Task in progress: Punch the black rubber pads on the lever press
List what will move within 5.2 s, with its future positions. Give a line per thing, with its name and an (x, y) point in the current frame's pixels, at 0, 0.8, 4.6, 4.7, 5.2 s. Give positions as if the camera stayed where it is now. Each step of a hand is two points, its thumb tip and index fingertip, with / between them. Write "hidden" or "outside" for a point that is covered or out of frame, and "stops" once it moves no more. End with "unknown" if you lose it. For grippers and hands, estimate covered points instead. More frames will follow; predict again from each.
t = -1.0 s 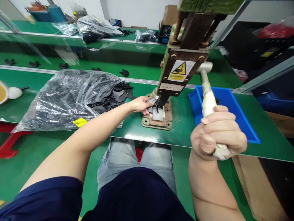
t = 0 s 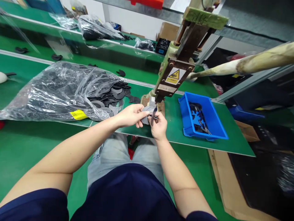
left hand: (153, 113)/(144, 115) (149, 116)/(143, 115) (180, 159)/(175, 153) (164, 137)/(157, 137) (134, 113)/(133, 114)
right hand: (143, 119)/(148, 115) (149, 122)/(148, 121) (171, 126)/(171, 121) (179, 126)/(178, 123) (194, 116)/(197, 116)

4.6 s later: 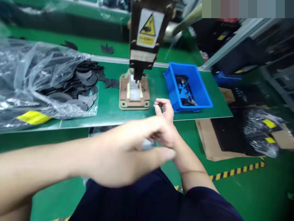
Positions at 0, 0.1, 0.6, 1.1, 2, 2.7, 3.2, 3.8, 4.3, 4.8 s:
tape-wrapped press lever: (195, 15) (195, 15) (195, 15) (195, 15) (195, 15) (195, 15) outside (183, 68) stops
thin black plastic clip: hidden hidden hidden (199, 74) (130, 119) (125, 86) (137, 84) stops
left hand: (166, 146)/(161, 139) (147, 121)/(141, 121) (114, 98)/(114, 100) (116, 98)/(117, 99) (129, 123)/(131, 119) (127, 87)/(122, 85) (133, 86)/(135, 87) (110, 76)/(114, 73) (106, 82)/(111, 78) (105, 77)/(108, 70)
right hand: (158, 105)/(158, 100) (167, 103)/(166, 100) (183, 89)/(186, 88) (194, 76)/(194, 74) (136, 122)/(132, 117) (232, 40)/(231, 27) unknown

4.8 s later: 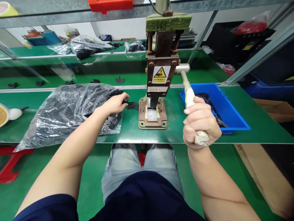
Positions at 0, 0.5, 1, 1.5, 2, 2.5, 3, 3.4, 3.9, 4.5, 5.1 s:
black crescent rubber pad: (125, 100) (130, 108) (143, 104) (147, 105) (147, 108) (149, 109) (151, 108) stops
black crescent rubber pad: hidden hidden hidden hidden hidden hidden (134, 105) (135, 104) (133, 96) (134, 109) (144, 108)
left hand: (127, 103)/(129, 98) (133, 111)/(133, 110) (145, 103)/(139, 108) (151, 107)/(146, 107) (152, 107)/(148, 109) (154, 108)/(150, 109) (126, 106)/(127, 103) (134, 105)/(135, 102) (130, 99)/(133, 94) (137, 107)/(134, 110) (147, 106)/(145, 106)

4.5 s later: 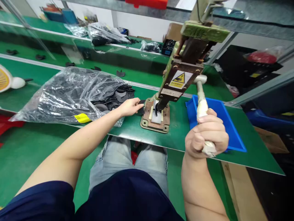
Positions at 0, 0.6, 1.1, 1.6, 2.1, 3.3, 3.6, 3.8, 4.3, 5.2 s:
tape-wrapped press lever: (202, 108) (201, 108) (201, 107) (202, 107) (263, 68) stops
thin black plastic clip: (158, 111) (158, 111) (158, 111) (158, 111) (151, 113) hidden hidden hidden hidden hidden
black crescent rubber pad: (156, 110) (156, 110) (156, 110) (156, 110) (149, 112) hidden hidden hidden (136, 113) (148, 79)
black crescent rubber pad: (141, 107) (151, 108) (151, 109) (152, 110) (142, 112) hidden hidden hidden (136, 118) hidden
left hand: (144, 106)/(140, 108) (154, 107)/(151, 107) (154, 109)/(153, 108) (154, 108)/(153, 109) (147, 109)/(141, 112) (143, 114)/(137, 114) unknown
right hand: (197, 134)/(198, 137) (197, 133)/(200, 138) (199, 132)/(201, 137) (204, 132)/(205, 134) (163, 107)/(169, 94) unknown

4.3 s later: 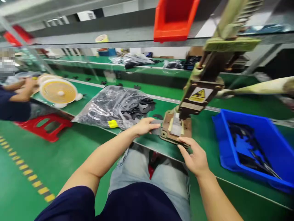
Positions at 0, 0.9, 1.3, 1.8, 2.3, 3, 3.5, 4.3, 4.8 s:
tape-wrapped press lever: (266, 87) (266, 87) (266, 87) (266, 87) (266, 87) (266, 87) (266, 87) (250, 124) (229, 126)
black crescent rubber pad: (157, 125) (159, 95) stops
thin black plastic clip: hidden hidden hidden hidden hidden (171, 149) (173, 149) (176, 124) (177, 124)
left hand: (163, 124)/(159, 126) (165, 104)/(164, 104) (161, 135)/(161, 135) (160, 135)/(159, 138) (161, 134)/(159, 138) (165, 148)/(166, 142) (168, 150)/(168, 147) (172, 124)/(175, 125) (154, 116)/(156, 113)
right hand: (181, 148)/(181, 140) (209, 149)/(201, 142) (231, 149)/(226, 145) (249, 153)/(259, 152) (229, 147)/(237, 146) (174, 152)/(178, 141) (175, 154)/(179, 142) (255, 141)/(251, 150) (219, 156)/(223, 164)

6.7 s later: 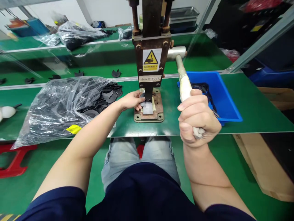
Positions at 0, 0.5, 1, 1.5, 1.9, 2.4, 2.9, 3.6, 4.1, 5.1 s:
tape-wrapped press lever: (186, 87) (186, 88) (186, 86) (186, 87) (185, 87) (183, 87) (182, 88) (183, 87) (181, 82) (232, 4)
thin black plastic clip: (148, 101) (148, 101) (148, 101) (148, 101) (148, 101) (148, 101) (148, 101) (148, 101) (148, 101) (157, 115)
black crescent rubber pad: (142, 99) (145, 99) (145, 100) (145, 100) (145, 100) (145, 100) (145, 100) (145, 100) (145, 100) (151, 116)
black crescent rubber pad: hidden hidden (113, 95) (115, 96) (121, 97) (132, 104) (136, 100) (141, 100) (141, 101) (136, 118)
left hand: (149, 99)/(143, 99) (149, 101)/(147, 100) (115, 99)/(110, 95) (118, 102)/(113, 97) (118, 101)/(120, 98) (134, 101)/(131, 104) (140, 98)/(135, 101) (145, 100)/(139, 100) (146, 100)/(141, 101) (138, 118)/(133, 119)
right hand: (180, 125)/(184, 127) (179, 123)/(183, 127) (180, 122)/(184, 127) (180, 122)/(183, 127) (180, 124)/(184, 127) (179, 122)/(187, 126) (179, 122)/(187, 126) (180, 121)/(188, 125) (189, 114)/(191, 113) (142, 122)/(143, 118)

